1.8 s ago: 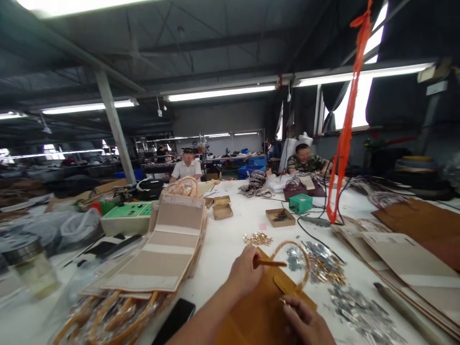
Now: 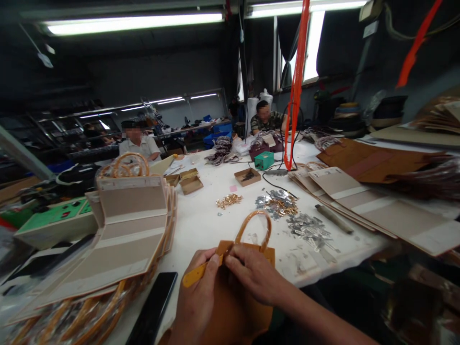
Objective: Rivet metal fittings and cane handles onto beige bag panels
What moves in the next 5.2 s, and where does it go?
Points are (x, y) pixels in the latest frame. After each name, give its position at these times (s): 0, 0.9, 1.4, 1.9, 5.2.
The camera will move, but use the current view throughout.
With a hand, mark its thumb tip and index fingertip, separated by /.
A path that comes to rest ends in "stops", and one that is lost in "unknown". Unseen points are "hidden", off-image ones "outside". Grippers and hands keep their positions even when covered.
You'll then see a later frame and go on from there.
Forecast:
mustard bag panel with beige lining and cane handles: (236, 299) (231, 254) (229, 249) (210, 258) (242, 262)
gold strap fitting: (224, 257) (218, 233) stops
left hand: (219, 256)/(221, 256) (217, 219)/(218, 223) unknown
right hand: (227, 258)/(233, 271) (292, 209)/(293, 205) (294, 206)/(294, 206) (290, 209)/(292, 212) (248, 245)/(244, 246)

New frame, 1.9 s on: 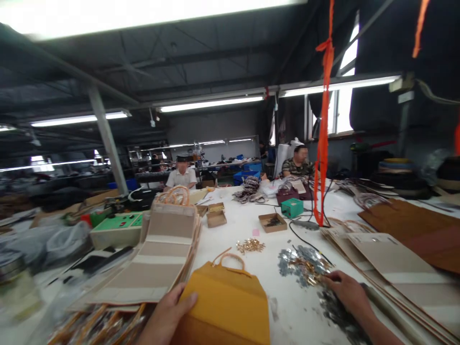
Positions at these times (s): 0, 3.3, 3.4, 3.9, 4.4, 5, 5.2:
mustard bag panel with beige lining and cane handles: (224, 309) (258, 333) (259, 340) outside outside outside outside
gold strap fitting: (323, 278) hidden hidden hidden hidden (272, 282) (272, 281)
left hand: (197, 294)/(200, 287) (231, 327)/(232, 315) (239, 313)/(241, 301) (257, 281)/(256, 281) (263, 264)/(263, 274) (261, 276)/(255, 275) (260, 273)/(256, 275)
right hand: (322, 275)/(326, 280) (267, 306)/(263, 307) (269, 304)/(264, 303) (267, 306)/(266, 310) (265, 276)/(261, 272) (272, 277)/(269, 279) (272, 275)/(268, 276)

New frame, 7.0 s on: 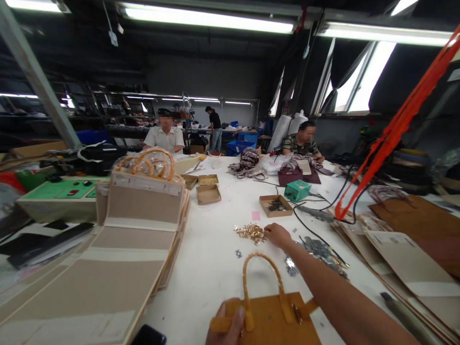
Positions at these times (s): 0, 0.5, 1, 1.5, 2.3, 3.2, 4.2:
mustard bag panel with beige lining and cane handles: outside (275, 338) outside outside outside outside outside
small gold clasp fitting: (263, 233) (270, 239) (275, 237) (282, 331) (280, 326) stops
right hand: (267, 231)/(265, 234) (273, 240)/(272, 238) (274, 240)/(272, 240) outside/(282, 340) (286, 330)/(279, 327) (287, 328)/(280, 324) (287, 334)/(282, 329)

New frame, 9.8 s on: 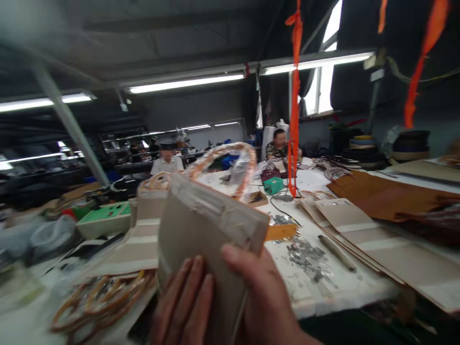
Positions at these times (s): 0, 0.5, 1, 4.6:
mustard bag panel with beige lining and cane handles: hidden (245, 271) (216, 291) (214, 304)

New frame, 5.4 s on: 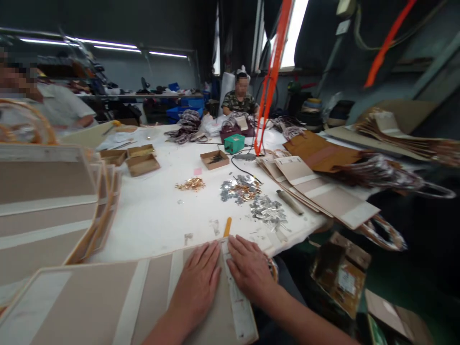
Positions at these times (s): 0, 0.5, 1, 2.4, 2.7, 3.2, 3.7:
small silver backing plate: hidden hidden hidden (236, 201) (236, 201) (236, 203) (229, 283)
right hand: (230, 260)/(227, 243) (238, 249)/(238, 235) (229, 254)/(231, 241) (239, 204)/(239, 201) (240, 204)/(239, 203) (241, 203)/(240, 205) (233, 283)/(235, 285)

